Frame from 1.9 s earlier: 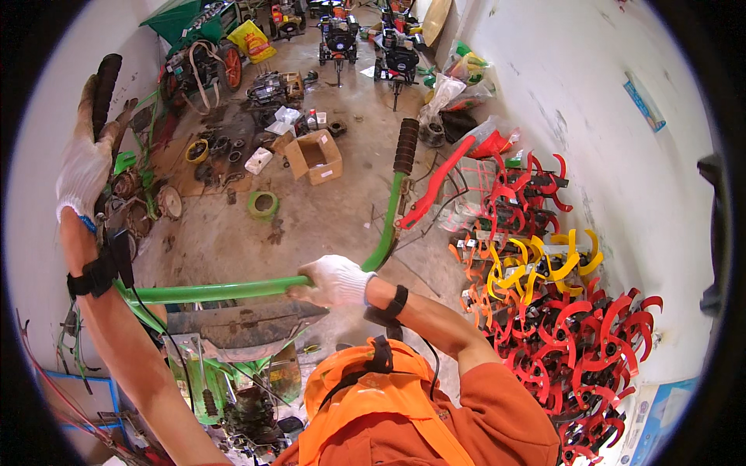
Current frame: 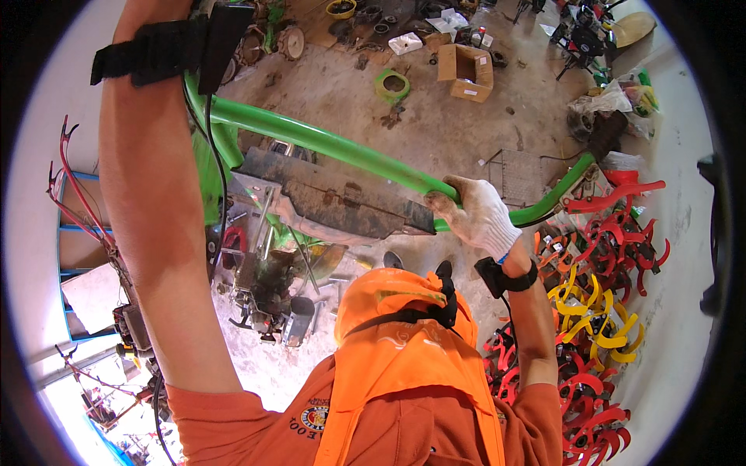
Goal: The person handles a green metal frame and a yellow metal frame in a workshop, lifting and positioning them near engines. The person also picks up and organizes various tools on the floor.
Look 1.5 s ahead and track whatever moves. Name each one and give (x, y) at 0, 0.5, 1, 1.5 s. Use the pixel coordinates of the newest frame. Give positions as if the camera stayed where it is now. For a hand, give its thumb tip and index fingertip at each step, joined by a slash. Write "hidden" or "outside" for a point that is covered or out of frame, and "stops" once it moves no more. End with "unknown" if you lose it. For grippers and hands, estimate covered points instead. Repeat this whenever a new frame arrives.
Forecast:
green tiller handlebar frame: (332, 147) (339, 149) (348, 154) (340, 152)

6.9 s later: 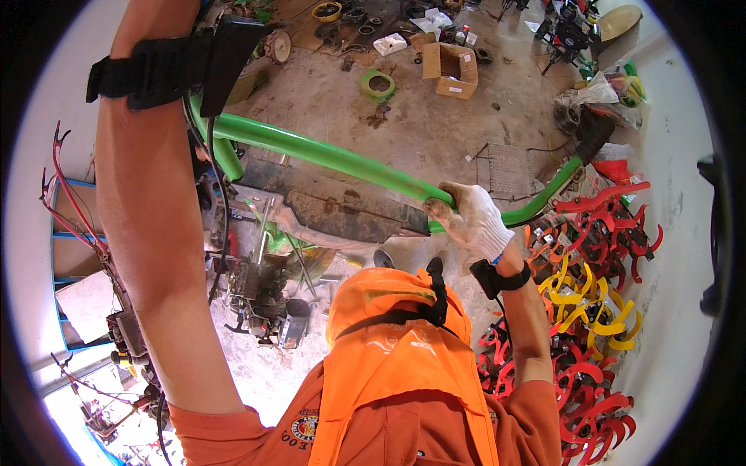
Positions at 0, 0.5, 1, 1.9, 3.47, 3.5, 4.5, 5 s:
green tiller handlebar frame: (338, 158) (335, 158) (335, 159) (432, 202) (293, 121) (296, 119) (350, 145) (361, 137)
right hand: (425, 208)/(435, 207) (424, 208)/(435, 205) (424, 207)/(433, 205) (417, 203)/(431, 198) (587, 138)/(566, 123) (587, 138)/(565, 123) (581, 134)/(559, 118) (569, 116)/(554, 112)

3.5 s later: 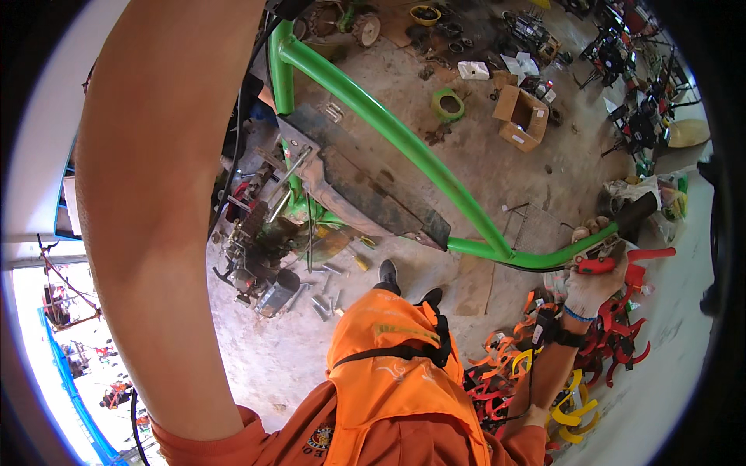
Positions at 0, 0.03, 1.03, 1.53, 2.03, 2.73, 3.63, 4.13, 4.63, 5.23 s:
green tiller handlebar frame: (396, 134) (400, 134) (420, 154) (427, 151) (386, 99) (388, 106) (392, 106) (387, 81) (379, 70) (348, 91)
right hand: (622, 242)/(609, 221) (622, 242)/(609, 220) (618, 237)/(606, 214) (615, 216)/(604, 206) (618, 190)/(609, 183) (588, 162)/(578, 152) (564, 156)/(555, 150) (570, 129)/(556, 115) (524, 63)/(512, 40) (364, 276)/(369, 277)

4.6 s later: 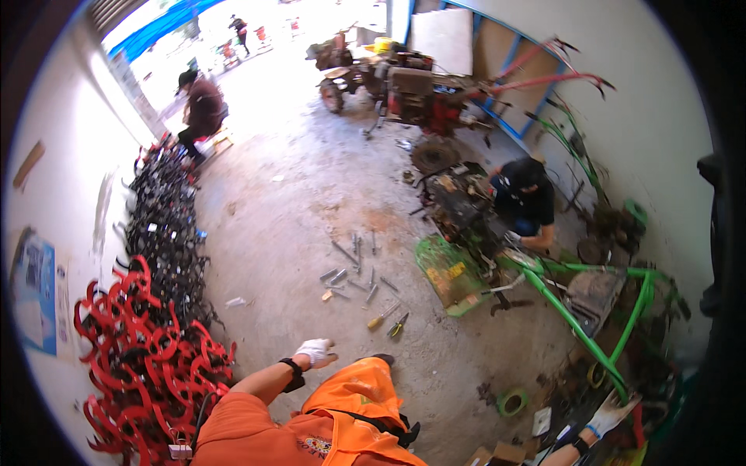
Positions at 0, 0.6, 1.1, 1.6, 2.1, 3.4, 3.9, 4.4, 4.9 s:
green tiller handlebar frame: (606, 326) (603, 307) (603, 307) (603, 307) (603, 307) hidden hidden hidden hidden
left hand: (339, 357)/(333, 345) (256, 337)/(252, 333) (205, 298)/(203, 299) (197, 282)/(197, 289) (193, 233)/(194, 236) (201, 234)/(198, 237) (297, 224)/(300, 223) (339, 248)/(345, 246) (338, 233)/(343, 238)
right hand: (635, 398)/(639, 392) (447, 320)/(441, 325) (350, 291)/(353, 295) (313, 224)/(319, 224) (309, 276)/(317, 288) (332, 303)/(331, 306) (318, 288)/(319, 293) (351, 271)/(360, 268) (337, 261)/(339, 262)

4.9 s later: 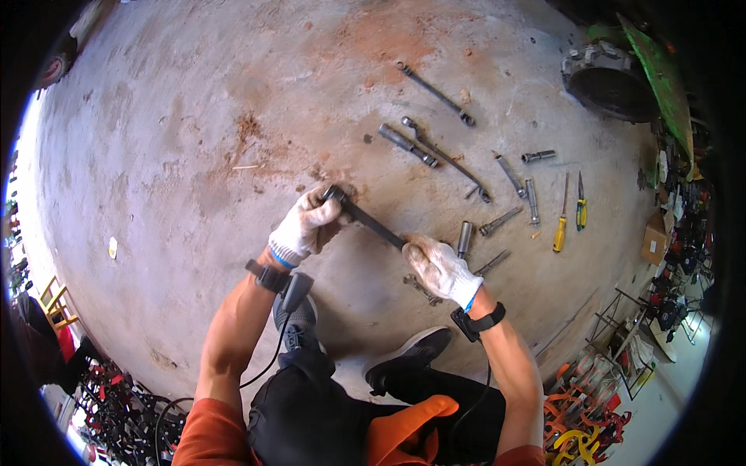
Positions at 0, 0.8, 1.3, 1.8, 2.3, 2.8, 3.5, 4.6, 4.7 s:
long black socket wrench handle: (367, 220) (383, 206) (366, 219) (361, 222) (369, 225) (374, 217) (403, 190) (436, 190) (436, 190)
long grey steel socket: (408, 144) (408, 144) (406, 145) outside outside hidden hidden hidden hidden
shiny chrome deep socket: (464, 239) (464, 239) (464, 239) (464, 239) (464, 239) (458, 237) (472, 231) (393, 262) (403, 252)
left hand: (333, 204)/(350, 189) (352, 167)/(354, 150) (371, 148)/(366, 147) (375, 29)/(373, 26) (343, 222)/(357, 197) (350, 252)/(350, 257) (408, 242)/(415, 222) (400, 244)/(393, 241) (393, 233)/(387, 232)
right hand: (409, 252)/(403, 238) (405, 241)/(407, 226) (396, 252)/(403, 230) (390, 250)/(399, 231) (387, 252)/(393, 246) (454, 256)/(465, 248) (458, 253)/(458, 237) (390, 277)/(404, 272) (410, 268)/(424, 266)

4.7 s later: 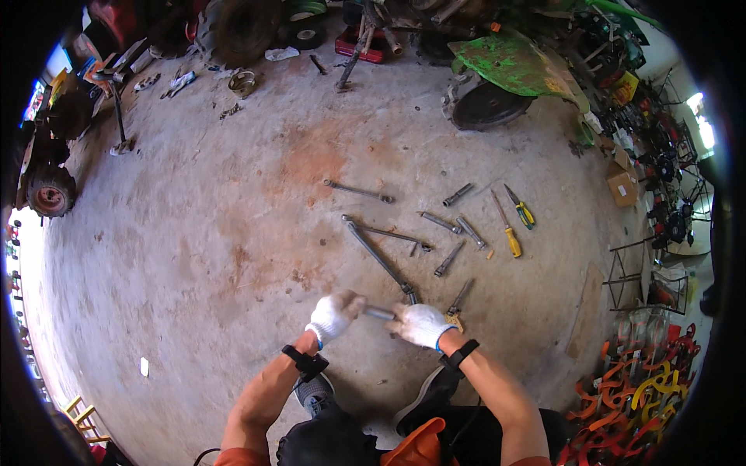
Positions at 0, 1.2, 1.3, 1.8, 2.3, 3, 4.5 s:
right hand: (389, 323)/(402, 319) (510, 438)/(510, 418) (449, 441)/(457, 409) (70, 324)/(109, 316) (93, 307)/(124, 320) unknown

